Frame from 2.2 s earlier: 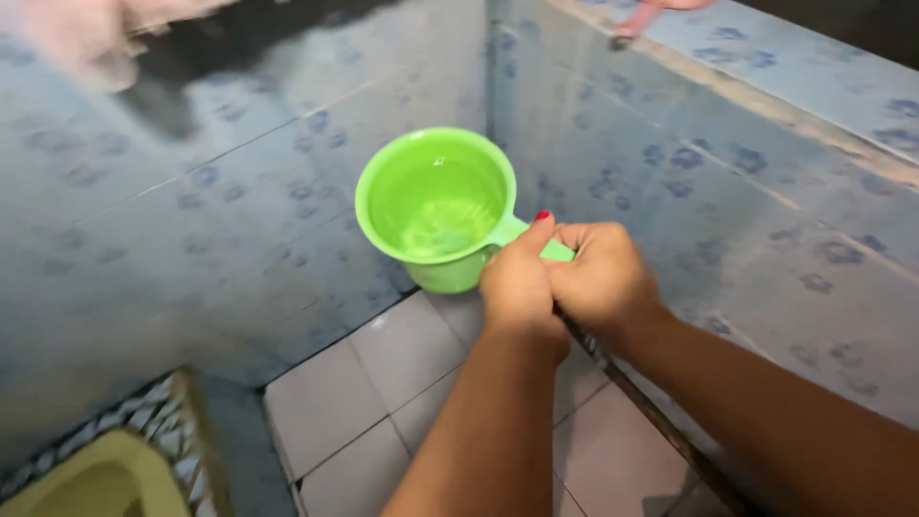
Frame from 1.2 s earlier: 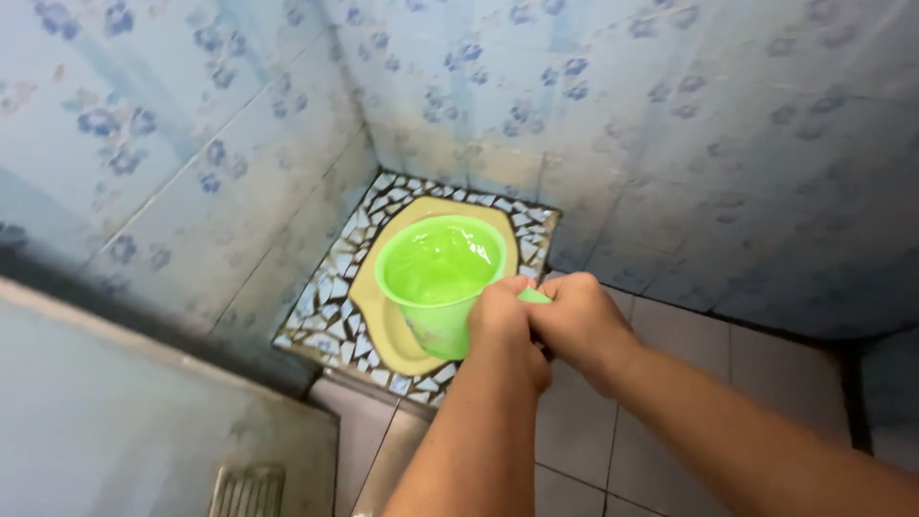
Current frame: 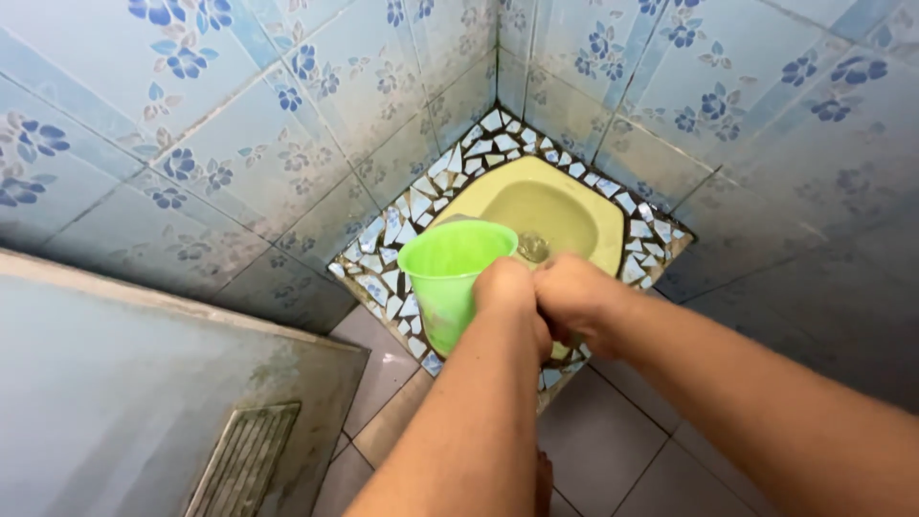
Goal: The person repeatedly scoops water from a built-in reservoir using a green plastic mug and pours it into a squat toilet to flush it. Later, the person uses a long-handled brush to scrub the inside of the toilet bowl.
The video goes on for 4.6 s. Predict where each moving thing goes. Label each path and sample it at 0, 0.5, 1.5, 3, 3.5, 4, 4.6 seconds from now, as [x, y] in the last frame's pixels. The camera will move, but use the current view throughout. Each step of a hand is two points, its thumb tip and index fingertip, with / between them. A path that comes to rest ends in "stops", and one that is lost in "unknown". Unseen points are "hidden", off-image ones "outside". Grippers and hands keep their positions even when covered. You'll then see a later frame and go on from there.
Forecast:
green plastic water mug: [454, 280] [476, 288] [703, 190] outside [532, 20] [626, 153] outside
left hand: [522, 268]/[534, 279] [541, 287]/[550, 293] [695, 210]/[704, 241] [532, 23]/[560, 5] [528, 91]/[573, 73] [604, 206]/[657, 208] outside
right hand: [524, 286]/[524, 308] [539, 306]/[540, 319] [720, 221]/[723, 234] [533, 25]/[552, 26] [536, 93]/[552, 94] [601, 236]/[625, 229] outside

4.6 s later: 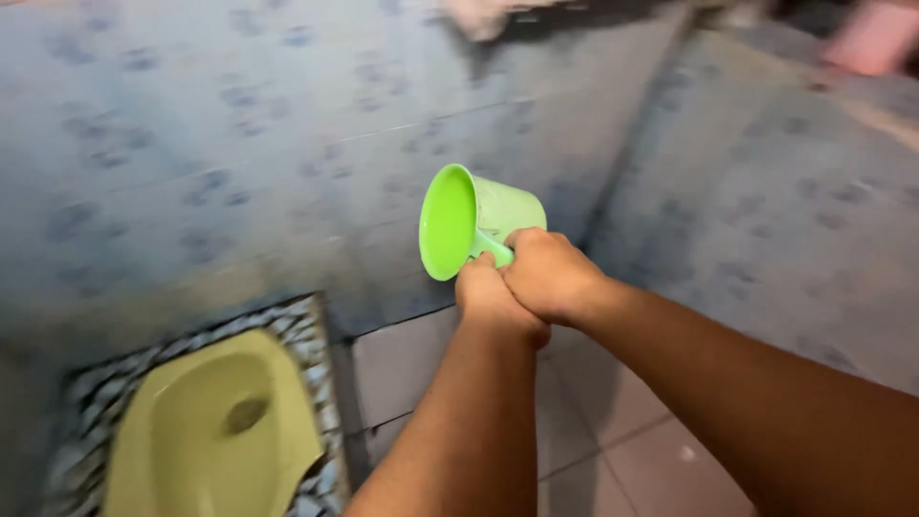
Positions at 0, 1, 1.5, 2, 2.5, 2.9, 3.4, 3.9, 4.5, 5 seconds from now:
green plastic water mug: [478, 220] outside outside outside outside outside outside outside [751, 4] [549, 176]
left hand: [482, 258]/[515, 252] outside outside outside outside outside outside outside [841, 44]/[815, 48] [619, 178]/[609, 185]
right hand: [499, 269]/[512, 245] outside outside outside outside outside outside outside [826, 74]/[815, 72] [635, 207]/[623, 219]

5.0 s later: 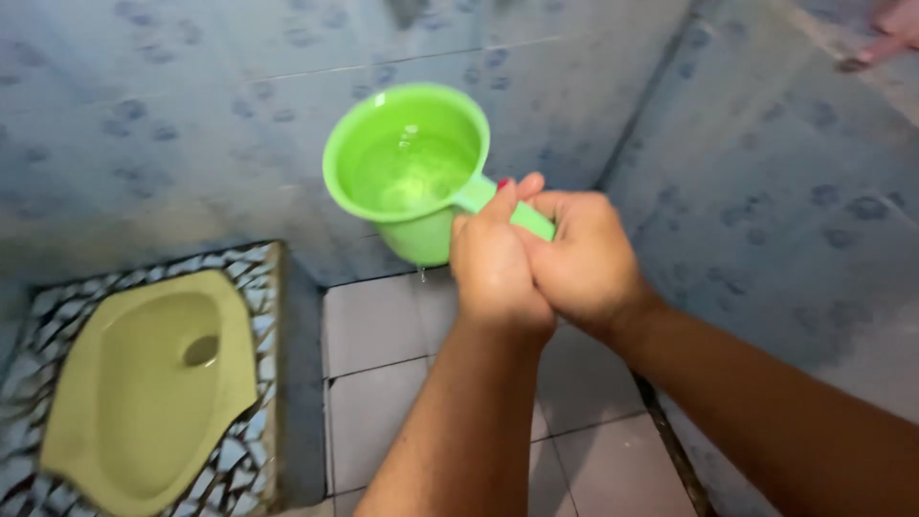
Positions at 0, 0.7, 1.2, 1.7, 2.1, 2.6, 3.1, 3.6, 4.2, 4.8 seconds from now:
green plastic water mug: [411, 169] [25, 468] outside outside outside outside outside outside outside outside
left hand: [507, 181]/[507, 185] [100, 397]/[139, 376] outside/[19, 409] outside outside outside outside outside outside outside
right hand: [503, 225]/[496, 235] [80, 441]/[112, 437] outside outside outside outside outside outside outside outside

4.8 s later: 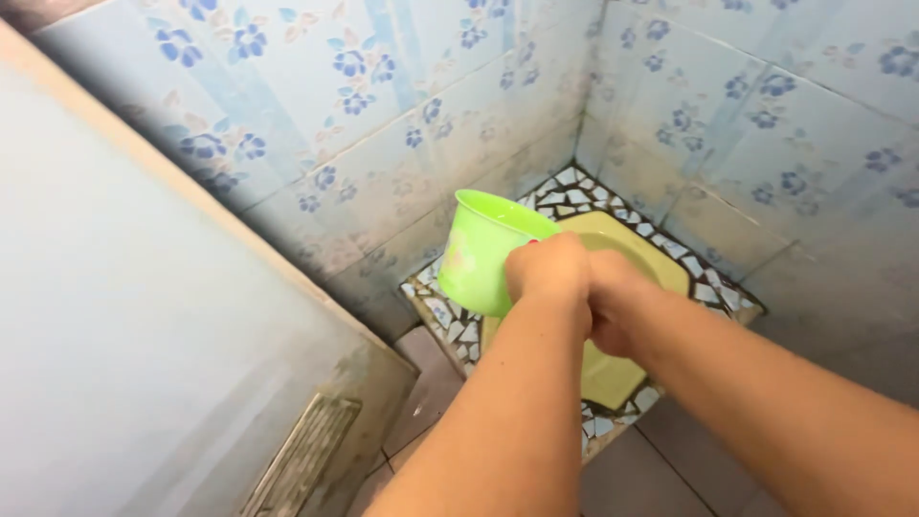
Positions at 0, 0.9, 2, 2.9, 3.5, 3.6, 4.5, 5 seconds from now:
green plastic water mug: [488, 251] [472, 305] [766, 162] [655, 79] [683, 190] [785, 234] hidden hidden
left hand: [568, 250]/[555, 257] [567, 304]/[549, 320] outside/[855, 216] [804, 135]/[753, 157] [850, 334]/[772, 322] outside/[860, 381] unknown
right hand: [544, 267]/[538, 276] [545, 311]/[530, 333] [843, 175]/[805, 204] [754, 119]/[706, 146] [796, 288]/[749, 305] outside/[863, 382] unknown

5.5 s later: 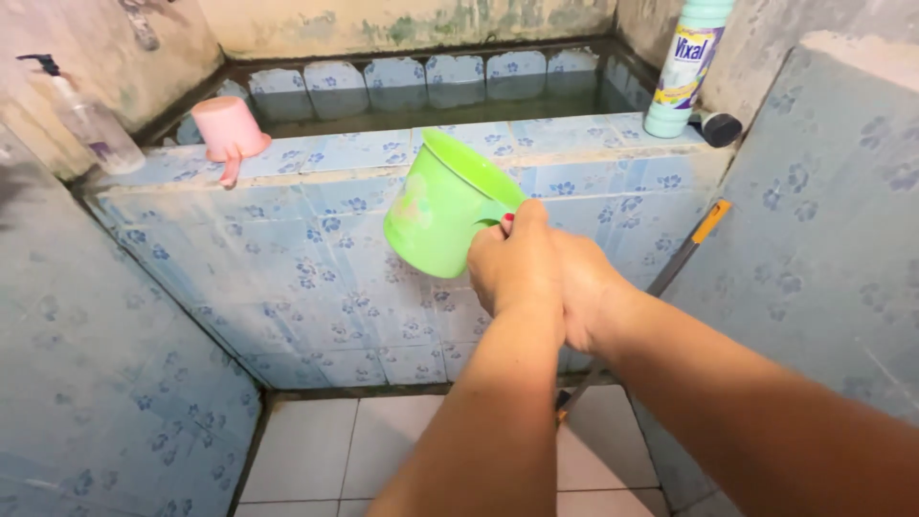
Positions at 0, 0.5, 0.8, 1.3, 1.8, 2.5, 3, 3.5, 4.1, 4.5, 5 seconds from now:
green plastic water mug: [448, 204] [422, 195] [408, 118] [400, 82] [377, 59] [410, 71] [424, 92] [409, 115] [398, 65] [359, 47] [298, 49]
left hand: [537, 205]/[535, 233] [480, 202]/[481, 225] [436, 157]/[451, 173] [411, 120]/[435, 130] [394, 101]/[408, 109] [418, 101]/[419, 106] [425, 116]/[427, 126] [421, 119]/[423, 132] [413, 70]/[436, 90] [401, 65]/[410, 70] [340, 81]/[362, 86]
right hand: [516, 221]/[498, 244] [470, 226]/[462, 242] [441, 174]/[438, 180] [425, 134]/[427, 142] [394, 100]/[402, 112] [418, 111]/[432, 112] [440, 126]/[444, 129] [427, 131]/[433, 135] [423, 74]/[424, 86] [399, 75]/[394, 86] [342, 107]/[342, 116]

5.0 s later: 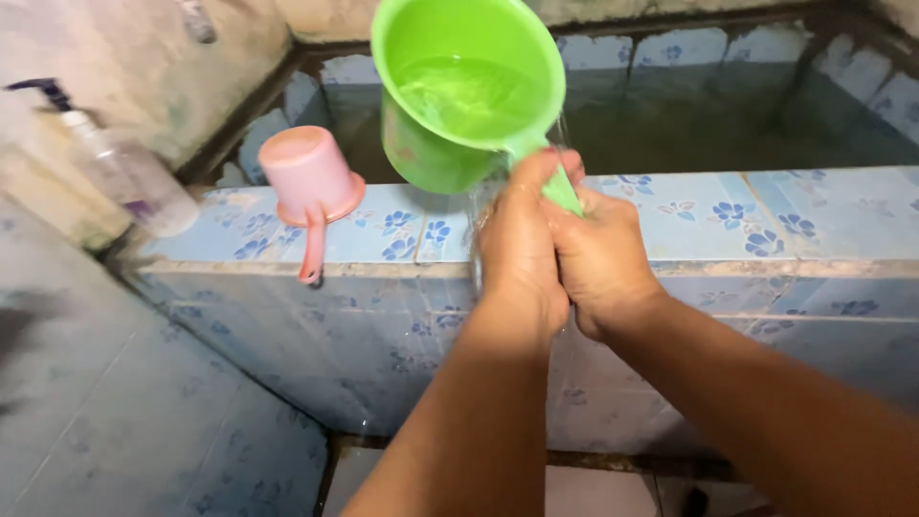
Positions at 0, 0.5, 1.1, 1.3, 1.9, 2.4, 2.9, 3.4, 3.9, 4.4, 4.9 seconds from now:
green plastic water mug: [465, 92] [465, 223] [527, 347] [549, 403] [695, 427] [878, 390] outside outside outside outside [841, 426]
long-handled brush with orange grip: [862, 428] [862, 428] [862, 428] [862, 428] [862, 428] [862, 428] [862, 428] [862, 428] [886, 436] [886, 505] [723, 453]
left hand: [539, 153]/[567, 156] [603, 289]/[598, 270] [677, 411]/[659, 394] [711, 472]/[686, 446] outside/[812, 492] outside outside outside outside outside outside
right hand: [532, 197]/[524, 205] [574, 324]/[561, 338] [691, 482]/[689, 497] outside outside outside outside outside outside outside outside/[912, 470]

